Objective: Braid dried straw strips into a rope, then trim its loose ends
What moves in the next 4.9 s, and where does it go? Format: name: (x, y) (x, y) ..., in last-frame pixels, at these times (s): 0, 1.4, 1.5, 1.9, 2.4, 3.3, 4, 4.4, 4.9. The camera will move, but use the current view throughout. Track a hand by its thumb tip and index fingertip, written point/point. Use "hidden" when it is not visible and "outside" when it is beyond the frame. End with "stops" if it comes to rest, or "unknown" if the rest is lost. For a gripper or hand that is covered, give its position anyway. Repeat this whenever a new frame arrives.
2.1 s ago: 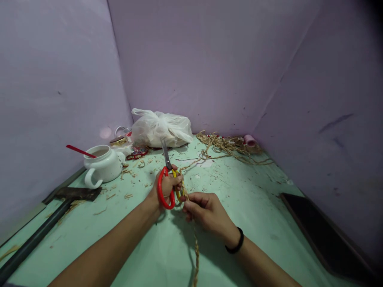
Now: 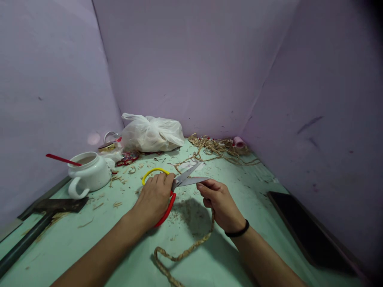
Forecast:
red and yellow handled scissors: (174, 185) (175, 185) (174, 185) (173, 185) (159, 176) (175, 186) (175, 183) (170, 181) (176, 191)
braided straw rope: (212, 215) (213, 218) (212, 218) (211, 217) (184, 215) (199, 210) (201, 208) (194, 208) (189, 213)
left hand: (167, 188)/(174, 179) (167, 186)/(172, 183) (166, 186)/(171, 184) (165, 188)/(170, 188) (176, 181)/(169, 174) (167, 190)/(178, 179) (165, 187)/(173, 182) (177, 190)/(176, 186) (191, 206)/(186, 194)
right hand: (195, 186)/(194, 185) (195, 187)/(193, 186) (195, 187)/(193, 186) (194, 187)/(194, 186) (183, 209)/(185, 204) (193, 188)/(192, 183) (194, 186)/(192, 183) (190, 191)/(191, 188) (190, 188)/(189, 184)

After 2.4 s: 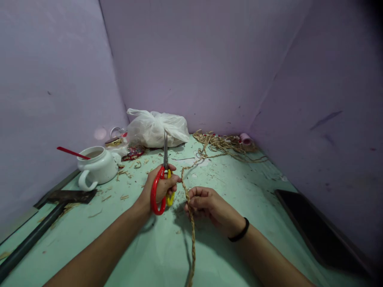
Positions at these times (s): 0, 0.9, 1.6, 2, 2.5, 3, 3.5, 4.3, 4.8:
red and yellow handled scissors: (165, 171) (180, 181) (180, 178) (175, 176) (182, 186) (185, 186) (177, 176) (170, 171) (170, 168)
braided straw rope: (190, 210) (205, 205) (207, 203) (200, 203) (195, 207) (204, 206) (194, 210) (190, 214) (190, 211)
left hand: (182, 175)/(174, 169) (173, 184)/(184, 174) (171, 182)/(178, 177) (183, 185)/(182, 181) (197, 201)/(192, 189) (199, 197)/(193, 192) (193, 183)/(184, 174) (185, 178)/(179, 169) (182, 173)/(177, 170)
right hand: (189, 203)/(190, 199) (199, 183)/(197, 178) (201, 181)/(198, 178) (196, 186)/(197, 183) (196, 184)/(194, 179) (196, 185)/(196, 182) (184, 198)/(190, 198) (184, 210)/(183, 206) (184, 200)/(181, 198)

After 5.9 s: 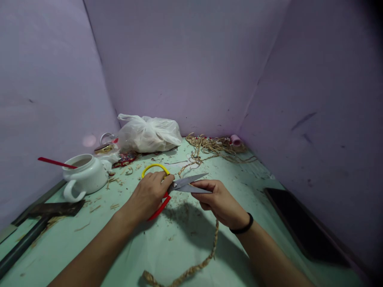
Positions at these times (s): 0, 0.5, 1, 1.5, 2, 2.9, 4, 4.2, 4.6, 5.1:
red and yellow handled scissors: (174, 186) (171, 185) (163, 180) (166, 185) (175, 190) (168, 187) (174, 185) (174, 186) (174, 186) (163, 181)
braided straw rope: (217, 223) (216, 218) (208, 214) (182, 217) (185, 216) (184, 216) (209, 218) (209, 219) (213, 219) (194, 216)
left hand: (165, 186)/(173, 181) (161, 186)/(171, 182) (164, 185)/(168, 183) (180, 192)/(176, 184) (187, 202)/(184, 190) (183, 195)/(178, 185) (166, 190)/(174, 180) (167, 188)/(174, 183) (165, 188)/(172, 187) (177, 189)/(173, 181)
right hand: (190, 196)/(184, 190) (192, 198)/(185, 187) (190, 189)/(184, 188) (177, 206)/(182, 205) (185, 188)/(186, 194) (182, 194)/(181, 191) (192, 188)/(187, 184) (192, 190)/(188, 182) (193, 192)/(189, 185) (181, 200)/(183, 194)

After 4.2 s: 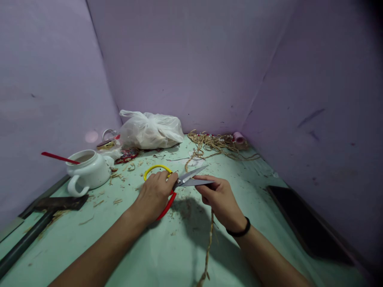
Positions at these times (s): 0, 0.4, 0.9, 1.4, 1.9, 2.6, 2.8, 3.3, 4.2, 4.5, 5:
red and yellow handled scissors: (177, 183) (176, 182) (165, 177) (172, 183) (180, 188) (175, 184) (172, 180) (178, 182) (177, 181) (171, 178) (173, 181)
braided straw rope: (212, 215) (216, 216) (196, 212) (183, 212) (182, 216) (186, 211) (197, 206) (199, 204) (202, 207) (202, 206) (209, 206)
left hand: (169, 184)/(176, 179) (167, 184)/(174, 183) (179, 186)/(175, 177) (187, 197)/(181, 185) (191, 207)/(189, 193) (188, 196)/(183, 186) (180, 191)/(180, 183) (171, 189)/(180, 178) (169, 185)/(176, 182) (165, 186)/(174, 182) (165, 184)/(175, 175)
right hand: (194, 186)/(190, 179) (195, 188)/(192, 182) (183, 196)/(185, 191) (181, 195)/(181, 189) (193, 180)/(194, 189) (193, 183)/(191, 176) (194, 180)/(194, 174) (194, 185)/(194, 176) (193, 187)/(193, 181) (195, 186)/(195, 178) (203, 184)/(199, 173)

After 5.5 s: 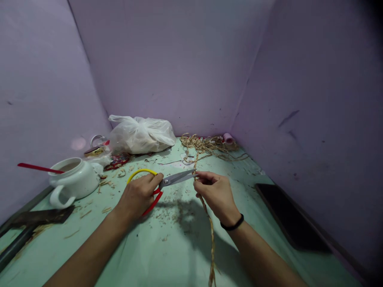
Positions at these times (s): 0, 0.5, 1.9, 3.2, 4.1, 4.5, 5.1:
red and yellow handled scissors: (161, 183) (162, 183) (155, 180) (157, 176) (161, 180) (163, 185) (168, 186)
braided straw rope: (204, 206) (208, 206) (184, 209) (168, 218) (189, 206) (190, 206) (193, 205)
left hand: (153, 187)/(162, 179) (153, 187)/(163, 179) (166, 184)/(165, 177) (168, 187)/(164, 179) (160, 188)/(165, 180) (167, 192)/(171, 185) (161, 189)/(169, 181)
right hand: (196, 184)/(193, 175) (196, 184)/(195, 175) (178, 198)/(174, 187) (163, 205)/(169, 208) (181, 185)/(181, 183) (182, 183)/(180, 183) (182, 194)/(180, 183)

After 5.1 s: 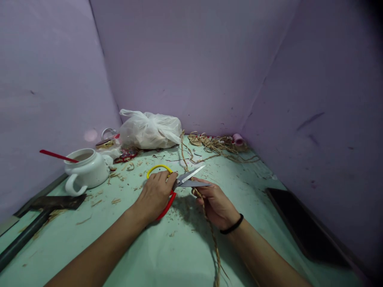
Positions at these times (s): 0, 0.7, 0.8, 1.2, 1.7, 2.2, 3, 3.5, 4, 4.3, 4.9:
red and yellow handled scissors: (177, 183) (177, 183) (176, 183) (168, 173) (176, 182) (175, 182) (176, 182) (177, 184) (171, 180) (173, 182) (177, 183)
braided straw rope: (203, 204) (210, 208) (210, 208) (209, 206) (206, 211) (205, 212) (206, 212) (205, 209) (187, 208) (185, 208) (191, 205)
left hand: (169, 185)/(177, 177) (168, 186)/(174, 186) (168, 187)/(174, 187) (164, 181)/(172, 176) (170, 183)/(178, 175) (169, 183)/(177, 178) (169, 183)/(176, 180) (171, 186)/(177, 186) (185, 192)/(180, 183) (188, 197)/(183, 186) (184, 196)/(184, 189)
right hand: (191, 192)/(190, 180) (195, 189)/(193, 181) (195, 188)/(195, 182) (196, 179)/(194, 178) (192, 188)/(190, 178) (193, 188)/(191, 183) (192, 189)/(192, 185) (194, 189)/(198, 185) (184, 192)/(187, 188) (186, 190)/(187, 186) (193, 184)/(195, 180)

